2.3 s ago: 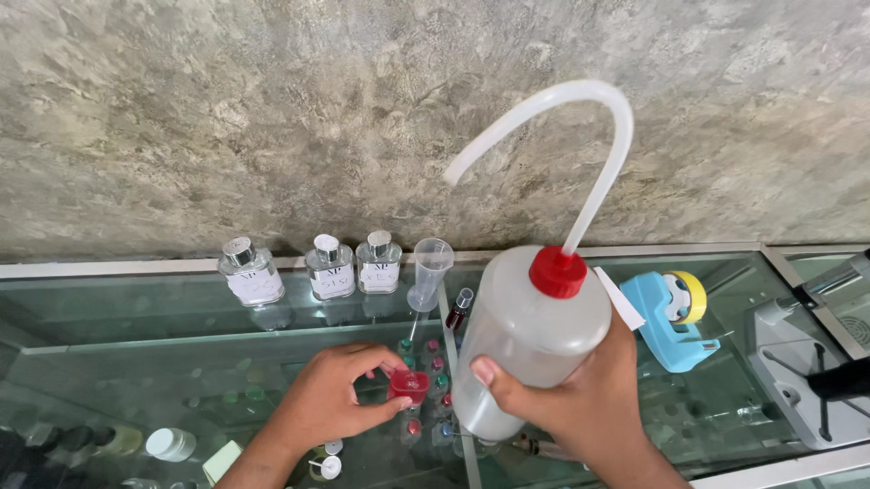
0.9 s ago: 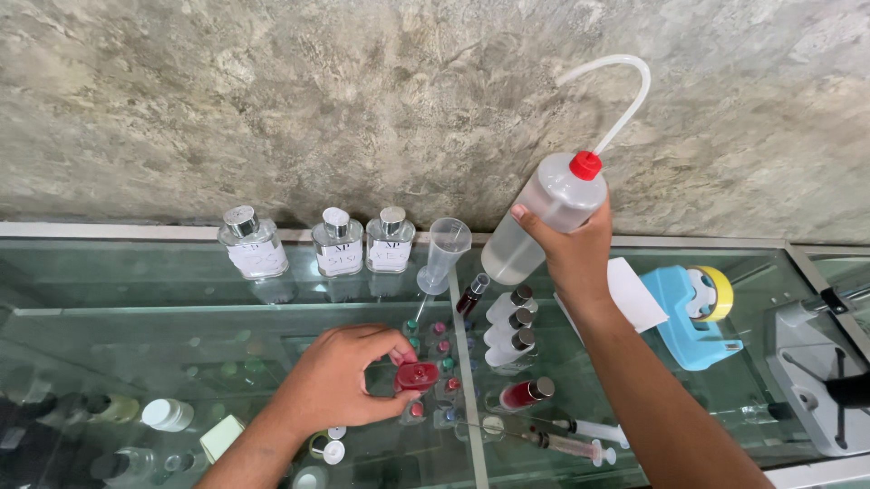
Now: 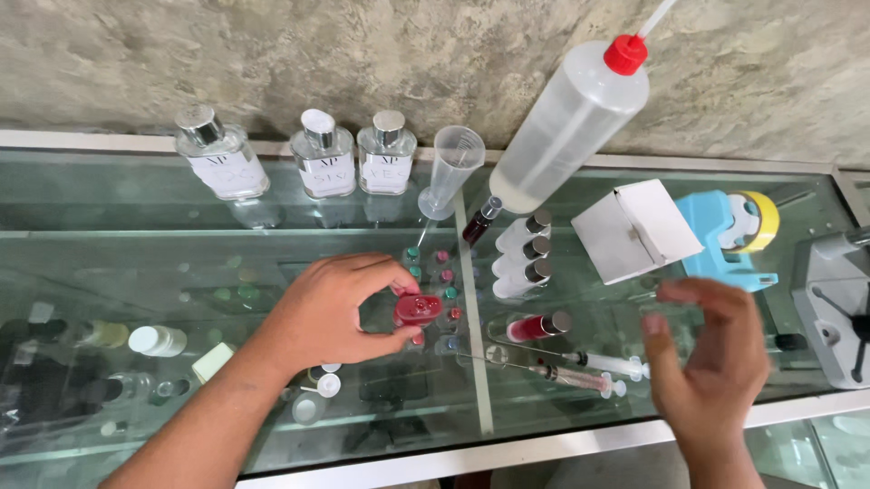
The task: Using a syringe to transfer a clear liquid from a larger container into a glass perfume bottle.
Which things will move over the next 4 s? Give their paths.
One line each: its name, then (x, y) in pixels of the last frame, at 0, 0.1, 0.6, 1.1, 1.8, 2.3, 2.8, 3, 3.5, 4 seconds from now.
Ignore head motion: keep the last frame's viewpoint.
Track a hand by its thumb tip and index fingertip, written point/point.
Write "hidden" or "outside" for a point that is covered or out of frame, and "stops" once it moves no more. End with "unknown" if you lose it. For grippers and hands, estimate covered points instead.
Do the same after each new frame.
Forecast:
red-stained syringe with needle: (578, 379) (578, 379) (611, 414) (594, 190) (535, 216) (448, 230) (464, 224) (463, 219) (467, 214) (469, 221)
right hand: (655, 311)/(675, 294) (622, 376)/(626, 354) (615, 427)/(624, 413) (600, 196)/(576, 128) (581, 185)/(526, 218) (459, 197)/(435, 212) (478, 186)/(448, 218) (483, 184)/(443, 208) (496, 184)/(446, 188) (513, 187)/(463, 191)

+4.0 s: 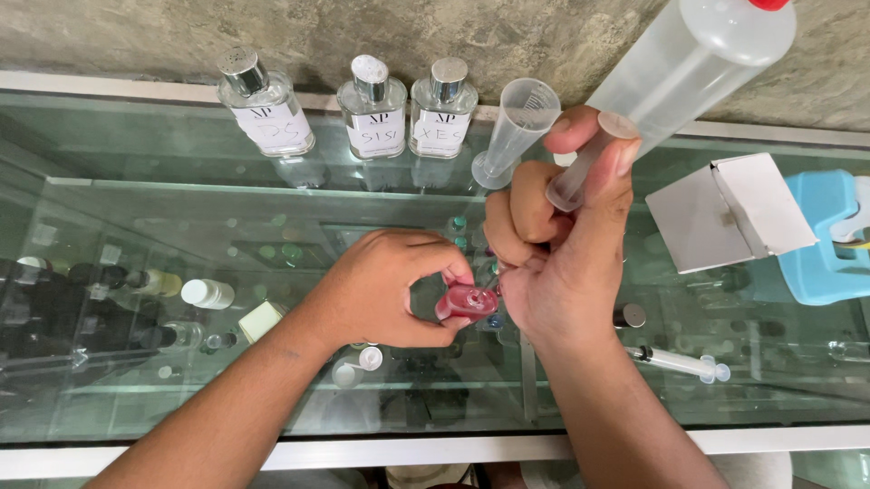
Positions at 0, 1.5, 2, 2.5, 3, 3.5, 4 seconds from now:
red-stained syringe with needle: (561, 197) (589, 186) (629, 174) (646, 190) (628, 196) (605, 209) (594, 218)
right hand: (632, 156)/(552, 158) (643, 134)/(557, 237) (754, 118)/(602, 232) (744, 125)/(627, 243) (691, 151)/(616, 247) (652, 174)/(606, 242) (624, 190)/(601, 231)

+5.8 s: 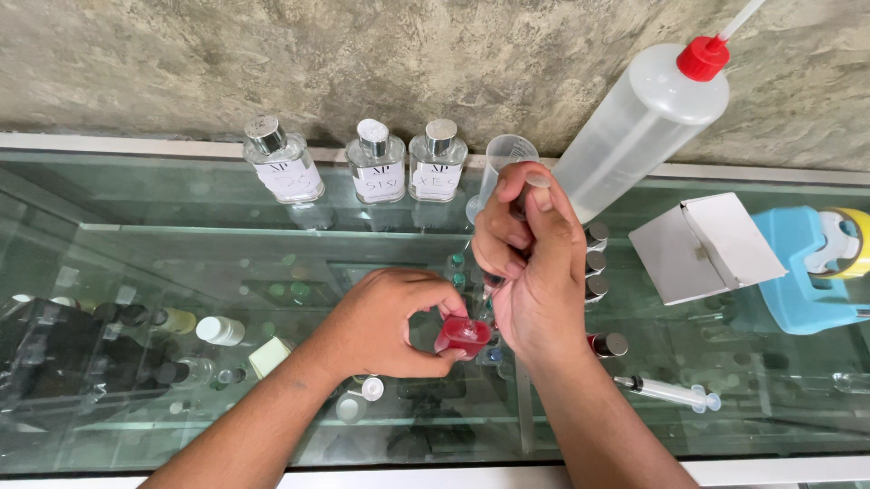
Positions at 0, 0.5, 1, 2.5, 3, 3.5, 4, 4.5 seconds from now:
red-stained syringe with needle: (517, 228) (522, 227) (538, 239) (575, 240) (575, 240) (558, 251) (549, 256) (541, 256)
right hand: (532, 188)/(507, 207) (552, 187)/(502, 159) (588, 192)/(510, 218) (652, 194)/(581, 274) (624, 204)/(581, 265) (601, 216)/(575, 262) (579, 224)/(569, 259) (556, 222)/(558, 242)

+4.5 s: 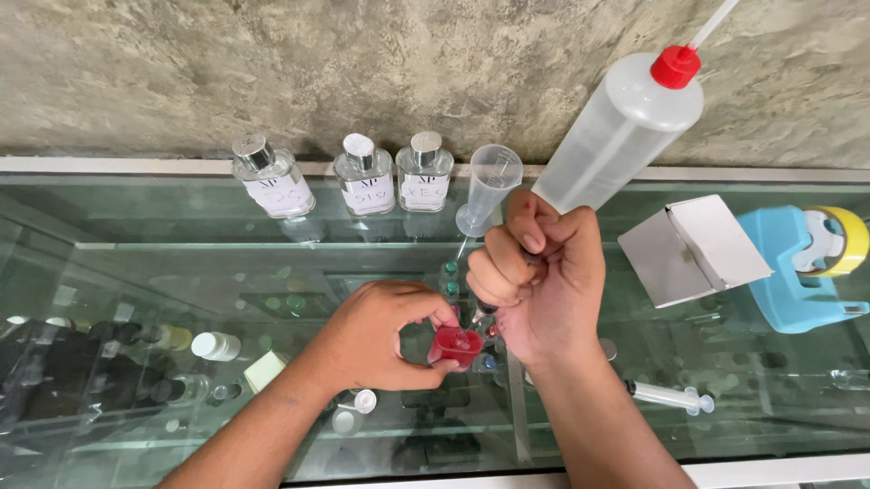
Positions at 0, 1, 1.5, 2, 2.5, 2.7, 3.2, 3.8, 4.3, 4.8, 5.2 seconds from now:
red-stained syringe with needle: (523, 265) (500, 236) (502, 233) (499, 233) (506, 228) (508, 229) (522, 238) (520, 240) (518, 245) (516, 251) (515, 252)
left hand: (452, 367)/(450, 334) (443, 364)/(455, 317) (447, 360)/(460, 318) (447, 363)/(463, 316) (448, 371)/(467, 324) stops
right hand: (536, 232)/(539, 251) (516, 199)/(500, 200) (520, 188)/(496, 185) (520, 185)/(483, 160) (539, 180)/(494, 155) (539, 179)/(495, 158) (574, 171)/(506, 238) (545, 185)/(522, 237) (534, 199)/(522, 236) (524, 206)/(522, 234) (524, 212)/(519, 223)

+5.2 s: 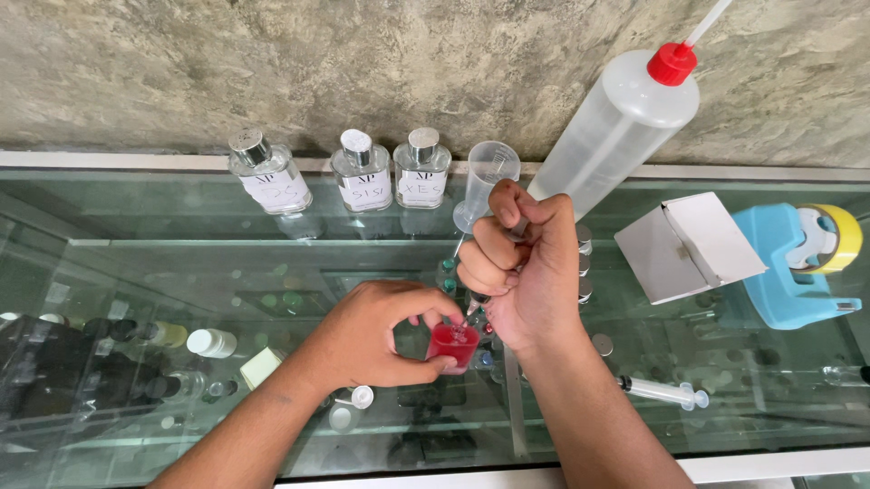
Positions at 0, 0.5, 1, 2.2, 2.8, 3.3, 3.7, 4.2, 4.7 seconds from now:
red-stained syringe with needle: (511, 247) (493, 241) (480, 243) (490, 234) (498, 227) (503, 233) (516, 242) (524, 240) (539, 238)
right hand: (520, 207)/(516, 218) (528, 209)/(489, 206) (490, 209)/(460, 218) (505, 187)/(476, 185) (519, 181)/(479, 152) (543, 185)/(480, 213) (555, 189)/(509, 266) (572, 192)/(520, 275) (608, 187)/(539, 281)

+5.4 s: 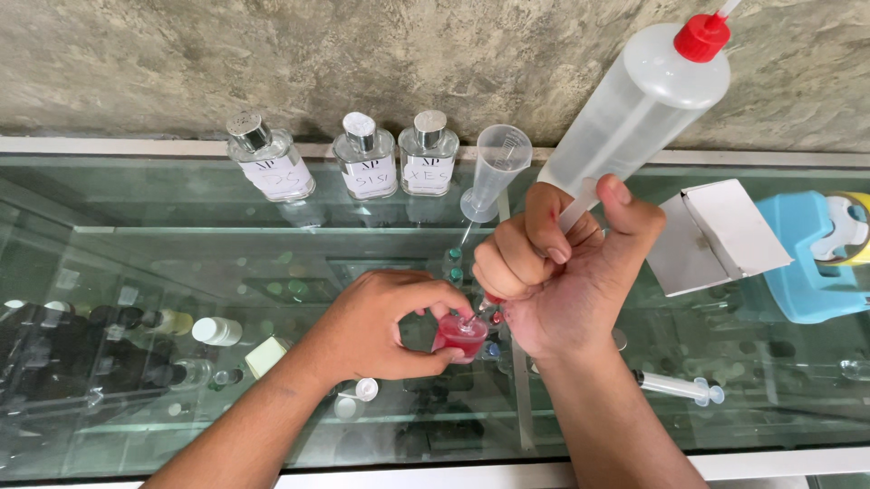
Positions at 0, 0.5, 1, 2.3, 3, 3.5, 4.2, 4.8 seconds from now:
red-stained syringe with needle: (552, 234) (543, 241) (537, 251) (499, 231) (502, 225) (522, 219) (538, 229) (549, 233)
right hand: (607, 188)/(562, 257) (580, 201)/(560, 254) (567, 215)/(557, 247) (506, 192)/(499, 213) (516, 181)/(488, 193) (555, 169)/(513, 156) (588, 172)/(534, 243) (601, 167)/(539, 261)

